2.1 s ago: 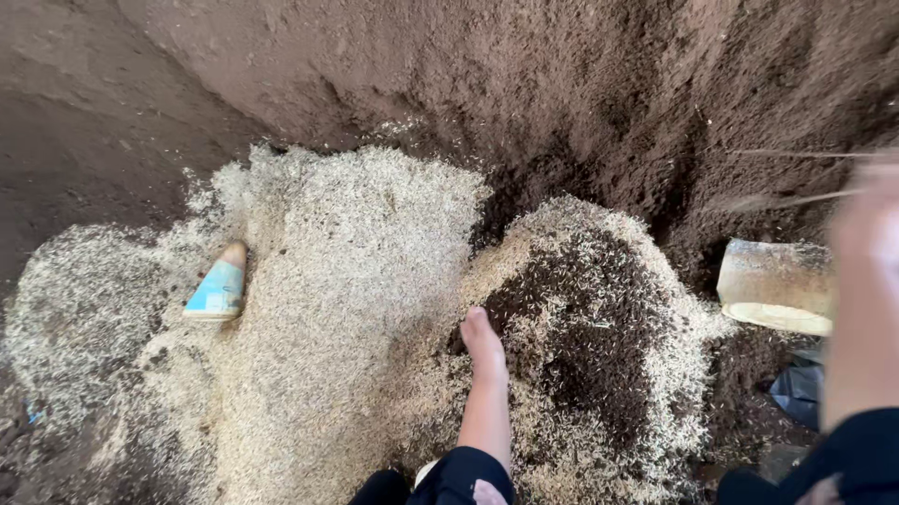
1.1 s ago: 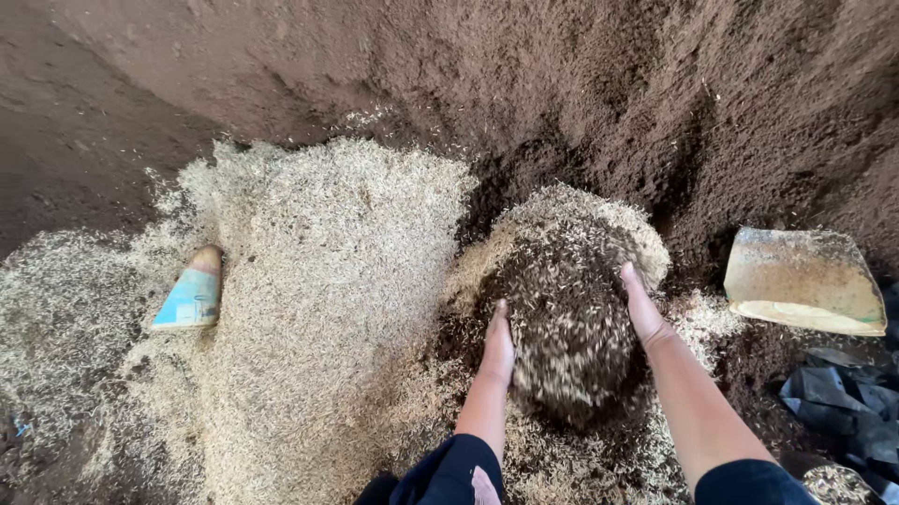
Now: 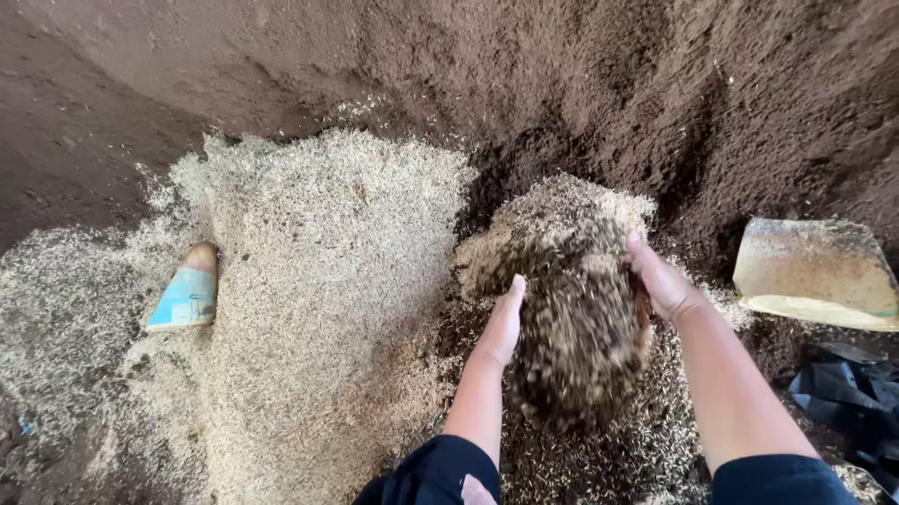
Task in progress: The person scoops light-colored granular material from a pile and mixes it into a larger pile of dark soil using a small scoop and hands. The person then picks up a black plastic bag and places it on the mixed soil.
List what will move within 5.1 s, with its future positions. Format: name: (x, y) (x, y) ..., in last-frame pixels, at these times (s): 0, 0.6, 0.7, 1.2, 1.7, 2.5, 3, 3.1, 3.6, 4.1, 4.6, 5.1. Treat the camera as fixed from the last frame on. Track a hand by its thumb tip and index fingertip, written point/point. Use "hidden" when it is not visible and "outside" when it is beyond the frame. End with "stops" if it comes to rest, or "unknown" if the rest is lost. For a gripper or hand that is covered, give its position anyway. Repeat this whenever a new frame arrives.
left hand: (515, 278)/(521, 284) (488, 228)/(482, 228) (498, 238)/(500, 243) (480, 267)/(452, 271) (517, 252)/(522, 259) (503, 233)/(494, 235) (536, 268)/(545, 255) (513, 284)/(512, 269) (492, 329)/(485, 323) (462, 318)/(461, 282) (542, 272)/(555, 278) (563, 303)/(561, 283)
right hand: (632, 233)/(616, 253) (556, 190)/(575, 208) (551, 209)/(561, 222) (620, 220)/(656, 199) (614, 219)/(604, 238) (525, 211)/(547, 217) (616, 260)/(598, 248) (633, 271)/(618, 258) (692, 305)/(711, 316) (613, 289)/(600, 262) (585, 287)/(574, 263) (631, 300)/(630, 273)

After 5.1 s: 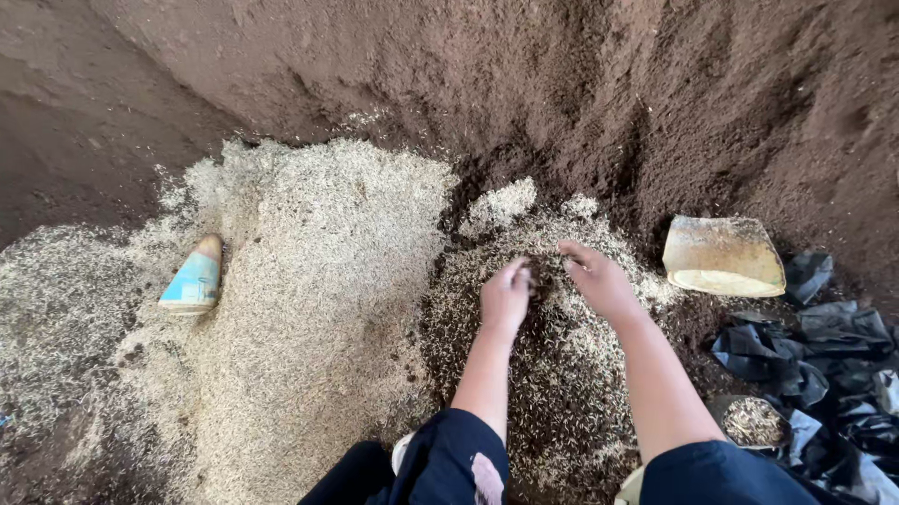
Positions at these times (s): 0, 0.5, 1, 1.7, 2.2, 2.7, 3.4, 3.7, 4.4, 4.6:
large cream cut-plastic scoop: (722, 255) (722, 255) (722, 255) (722, 255) (722, 255) (722, 255) (722, 255) (684, 253) (430, 302) (416, 313)
left hand: (524, 275)/(522, 264) (474, 327)/(454, 332) (514, 285)/(516, 282) (513, 326)/(500, 338) (536, 270)/(527, 279) (502, 319)/(474, 331) (516, 310)/(514, 316) (525, 328)/(518, 329) (363, 329)/(336, 328) (311, 305)/(260, 311)
right hand: (573, 268)/(574, 252) (613, 306)/(627, 326) (612, 257)/(612, 268) (598, 308)/(607, 324) (589, 259)/(621, 262) (592, 299)/(621, 310) (724, 276)/(744, 303) (701, 285)/(730, 280) (422, 298)/(482, 271) (409, 313)/(468, 288)

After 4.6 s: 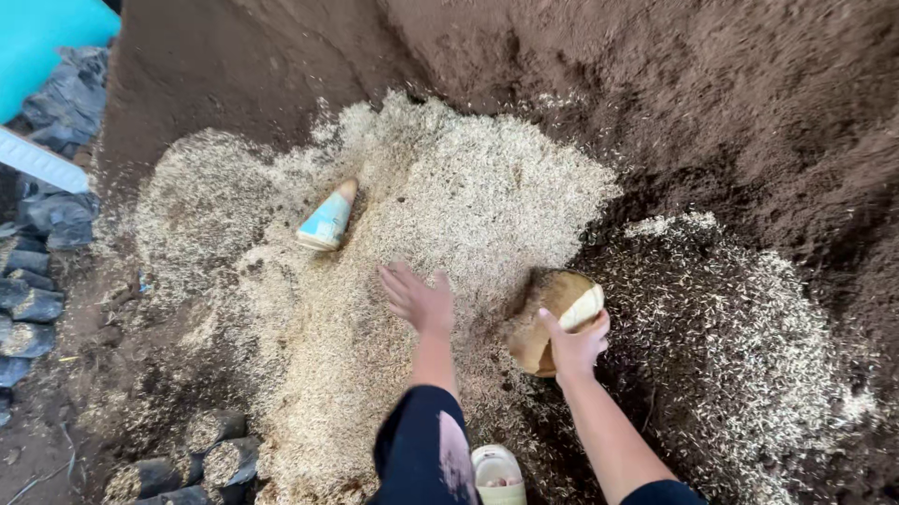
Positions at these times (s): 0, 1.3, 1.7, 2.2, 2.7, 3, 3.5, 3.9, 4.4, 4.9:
large cream cut-plastic scoop: (556, 320) (553, 304) (709, 320) (867, 366) (621, 365) (542, 397) (487, 341) (513, 338) (790, 350) (856, 379)
left hand: (442, 270)/(391, 260) (522, 269)/(506, 258) (616, 239)/(608, 222) (674, 339)/(652, 324) (490, 331)/(461, 315) (424, 336)/(384, 321) (440, 305)/(410, 292) (483, 314)/(461, 301) (689, 296)/(670, 270) (693, 338)/(668, 334)
right hand: (540, 314)/(609, 309) (541, 312)/(579, 298) (682, 315)/(715, 280) (797, 356)/(890, 277) (611, 355)/(676, 317) (529, 390)/(591, 373) (483, 341)/(526, 331) (512, 342)/(545, 321) (771, 342)/(846, 297) (831, 391)/outside

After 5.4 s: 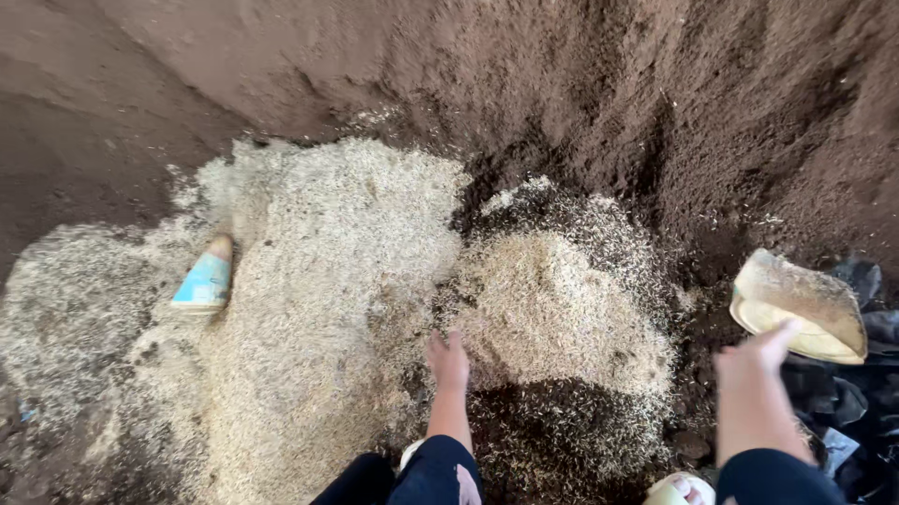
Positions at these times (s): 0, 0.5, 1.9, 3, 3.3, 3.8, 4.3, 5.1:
left hand: (451, 326)/(431, 328) (496, 322)/(471, 324) (536, 342)/(527, 334) (532, 312)/(513, 315) (523, 386)/(483, 401) (553, 321)/(527, 310) (474, 329)/(452, 329) (519, 321)/(513, 327)
right hand: (699, 312)/(730, 323) (610, 291)/(636, 313) (590, 328)/(621, 351) (631, 308)/(627, 311) (587, 396)/(630, 406) (582, 313)/(597, 299) (641, 308)/(664, 318) (606, 304)/(601, 311)

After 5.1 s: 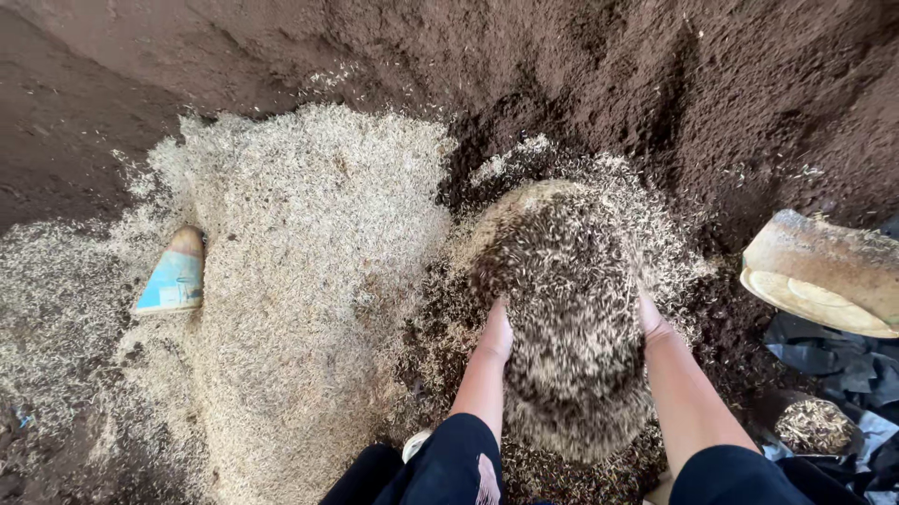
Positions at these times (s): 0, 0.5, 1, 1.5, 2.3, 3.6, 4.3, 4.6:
left hand: (523, 292)/(517, 296) (477, 263)/(470, 263) (483, 282)/(470, 281) (493, 225)/(516, 231) (504, 244)/(504, 250) (462, 174)/(457, 180) (495, 230)/(499, 233) (504, 202)/(484, 185)
right hand: (619, 268)/(613, 271) (652, 222)/(659, 218) (632, 241)/(638, 255) (637, 202)/(650, 209) (621, 204)/(618, 216) (564, 144)/(559, 143) (543, 214)/(542, 216) (497, 184)/(508, 160)

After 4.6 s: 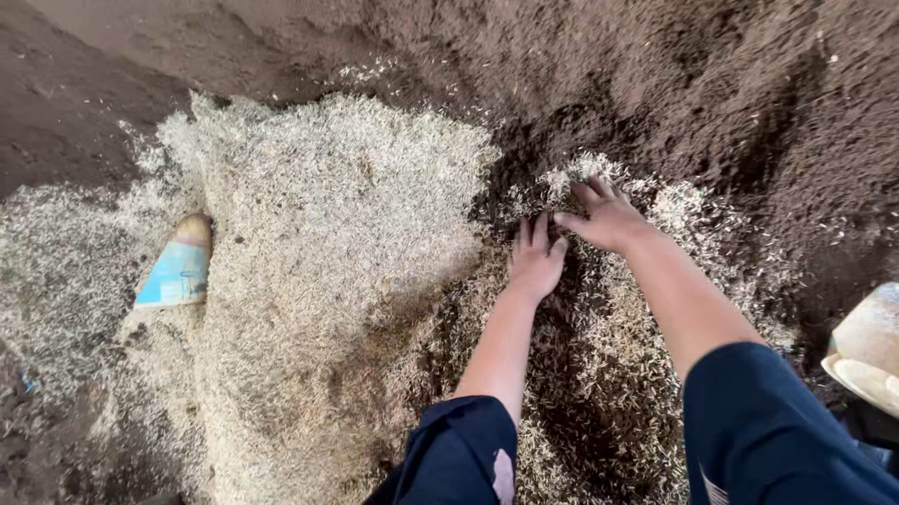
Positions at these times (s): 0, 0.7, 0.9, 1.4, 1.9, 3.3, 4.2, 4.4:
left hand: (563, 235)/(540, 209) (523, 267)/(495, 252) (531, 270)/(498, 256) (602, 262)/(580, 240) (518, 322)/(483, 301) (539, 378)/(507, 371) (490, 360)/(454, 352) (534, 379)/(498, 371)
right hand: (558, 215)/(572, 185) (657, 236)/(665, 214) (622, 243)/(646, 230) (650, 278)/(647, 232) (726, 310)/(747, 282) (746, 397)/(751, 390) (758, 351)/(781, 345) (690, 368)/(723, 375)

